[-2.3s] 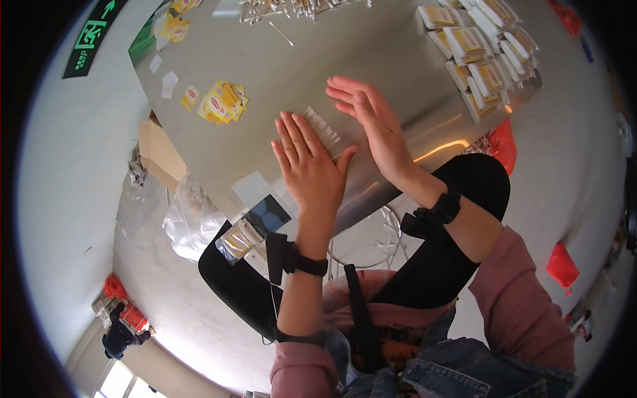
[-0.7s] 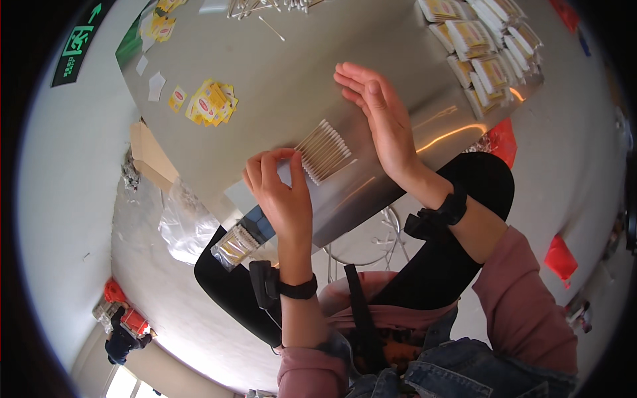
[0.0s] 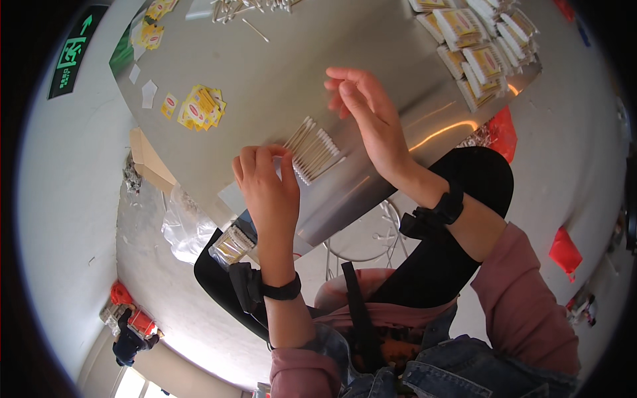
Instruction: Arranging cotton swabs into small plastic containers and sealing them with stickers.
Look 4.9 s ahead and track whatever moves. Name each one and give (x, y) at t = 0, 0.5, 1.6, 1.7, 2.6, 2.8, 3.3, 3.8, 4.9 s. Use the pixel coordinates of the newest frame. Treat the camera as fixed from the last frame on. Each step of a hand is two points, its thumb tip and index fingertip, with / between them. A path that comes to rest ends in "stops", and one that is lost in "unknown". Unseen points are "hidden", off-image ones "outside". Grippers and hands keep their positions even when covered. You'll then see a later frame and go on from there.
single cotton swab: hidden (338, 101) (349, 101) (348, 102) (382, 103) (362, 99) (362, 98) (362, 98) (343, 92)
left hand: (287, 156)/(283, 154) (322, 173)/(297, 173) (315, 173)/(311, 173) (315, 174)/(311, 174) (315, 191)/(308, 186) (280, 165)/(273, 164) (298, 149)/(294, 145) (296, 147)/(292, 142) (302, 124)/(299, 114)
right hand: (341, 88)/(326, 78) (331, 91)/(323, 110) (348, 76)/(335, 103) (346, 78)/(333, 104) (357, 71)/(362, 106) (353, 73)/(347, 103) (345, 73)/(337, 102) (346, 75)/(338, 103) (346, 83)/(337, 112)

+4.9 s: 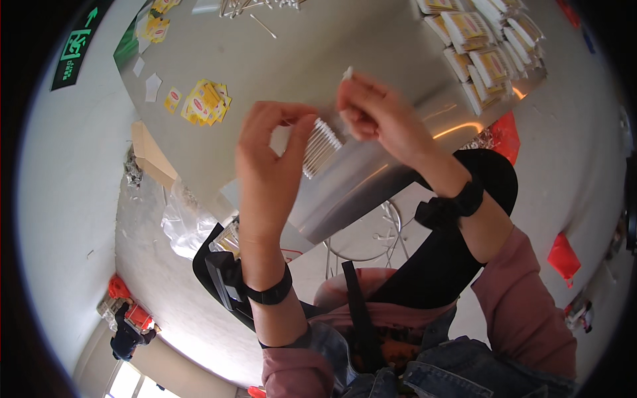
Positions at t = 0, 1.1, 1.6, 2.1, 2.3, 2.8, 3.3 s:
single cotton swab: hidden hidden hidden (310, 151) (353, 115) hidden hidden
left hand: (305, 122)/(302, 112) (302, 168)/(297, 166) (309, 161)/(306, 158) (304, 160)/(298, 158) (295, 157)/(288, 150) (298, 175)/(270, 138) (256, 72)/(242, 60)
right hand: (350, 83)/(340, 111) (328, 117)/(327, 107) (336, 110)/(335, 102) (317, 141)/(310, 139) (378, 108)/(366, 105) (524, 142)/(523, 133) (341, 66)/(335, 63)

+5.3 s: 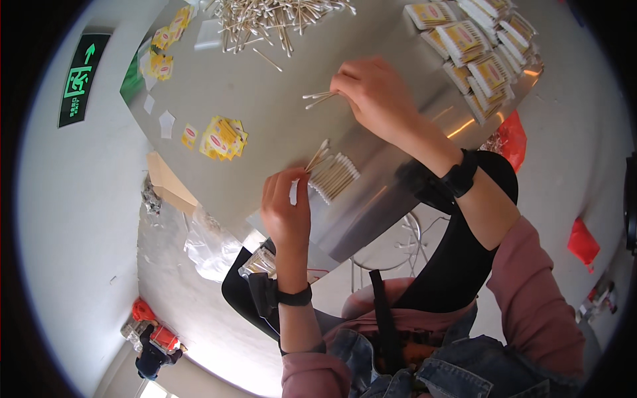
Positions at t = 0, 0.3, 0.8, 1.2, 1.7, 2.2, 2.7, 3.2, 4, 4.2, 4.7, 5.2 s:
row of cotton swabs: (333, 178) (335, 172) (339, 174) (335, 182) (335, 192) (334, 188) (328, 181) (328, 183) (340, 185) stops
small bunch of cotton swabs: (317, 156) (324, 148) (319, 142) (315, 164) (320, 173) (318, 173) hidden hidden hidden hidden hidden hidden
left hand: (301, 177)/(297, 175) (345, 171)/(307, 148) (367, 172)/(312, 143) (266, 197)/(256, 163) (288, 223)/(271, 183) (278, 234)/(268, 191) (275, 223)/(265, 183) (278, 212)/(266, 177) (316, 179)/(310, 179) (315, 178)/(309, 178) (316, 181)/(310, 181) (305, 175)/(284, 165)
right hand: (350, 92)/(341, 92) (340, 104)/(330, 99) (336, 122)/(329, 114) (328, 132)/(308, 126) (354, 139)/(327, 126) (336, 200)/(316, 140) (329, 189)/(319, 130) (341, 147)/(321, 123) (369, 105)/(361, 96) (370, 105)/(359, 95) (336, 160)/(322, 148) (334, 158)/(332, 155)

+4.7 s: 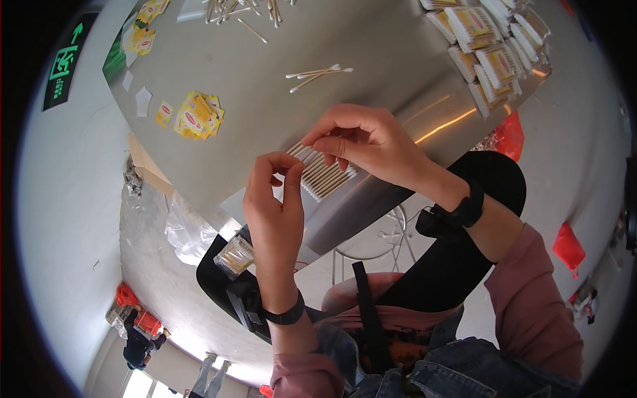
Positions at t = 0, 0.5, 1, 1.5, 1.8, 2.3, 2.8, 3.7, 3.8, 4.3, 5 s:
single cotton swab: hidden (293, 150) (277, 125) (265, 127) (265, 127) (283, 122) hidden hidden hidden hidden hidden
single cotton swab: hidden (306, 154) (312, 93) (308, 104) (303, 106) (293, 133) hidden hidden hidden hidden hidden
single cotton swab: hidden hidden hidden hidden hidden hidden hidden hidden hidden (319, 111) (331, 142)
left hand: (297, 166)/(290, 165) (284, 158)/(262, 146) (253, 133)/(242, 122) (240, 145)/(232, 136) (235, 152)/(228, 142) (269, 132)/(267, 120) (321, 225)/(327, 218) (294, 159)/(287, 156) (294, 158)/(286, 155) (282, 150)/(279, 123) (256, 184)/(243, 151)
right hand: (320, 143)/(304, 129) (318, 141)/(316, 137) (339, 87)/(333, 91) (332, 95)/(328, 98) (326, 98)/(324, 98) (308, 123)/(310, 119) (328, 110)/(326, 104) (335, 102)/(327, 95) (333, 102)/(326, 96) (325, 92)/(312, 92) (317, 109)/(303, 114)

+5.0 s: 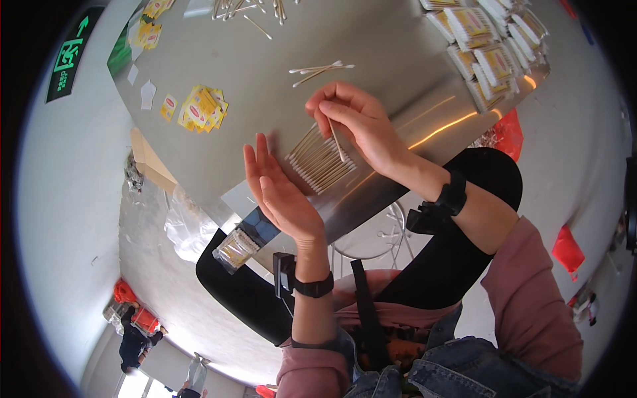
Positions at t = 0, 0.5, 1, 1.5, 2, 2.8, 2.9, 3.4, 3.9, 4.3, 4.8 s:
single cotton swab: (334, 136) (360, 126) hidden hidden hidden hidden hidden hidden hidden hidden hidden
left hand: (260, 175)/(247, 143) (255, 185)/(242, 162) (303, 221)/(293, 213) (303, 199)/(287, 181) (374, 182)/(304, 142) unknown
right hand: (322, 103)/(308, 108) (355, 89)/(339, 84) (532, 139)/(531, 134) (374, 104)/(365, 105) (375, 157)/(371, 162) (368, 154)/(368, 161) (368, 154)/(367, 162) (370, 149)/(361, 156) (360, 145)/(359, 152) (360, 142)/(355, 147) (358, 134)/(347, 139)

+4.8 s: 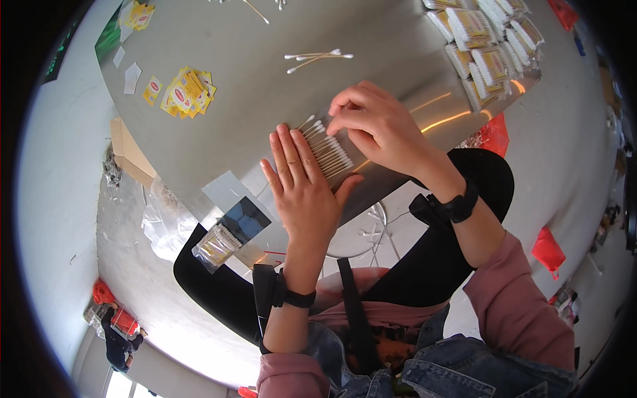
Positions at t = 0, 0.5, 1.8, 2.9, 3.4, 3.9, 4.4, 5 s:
row of cotton swabs: (320, 152) (322, 155) (324, 164) (317, 168) (275, 197) (275, 196) (267, 200) (272, 198)
small bunch of cotton swabs: hidden (309, 127) (308, 100) (312, 96) stops
right hand: (350, 126)/(339, 130) (338, 123)/(330, 125) (340, 87)/(321, 82) (307, 140)/(285, 111) (286, 144)/(276, 111) (360, 156)/(363, 122) (263, 151)/(262, 118) (262, 160)/(250, 127)

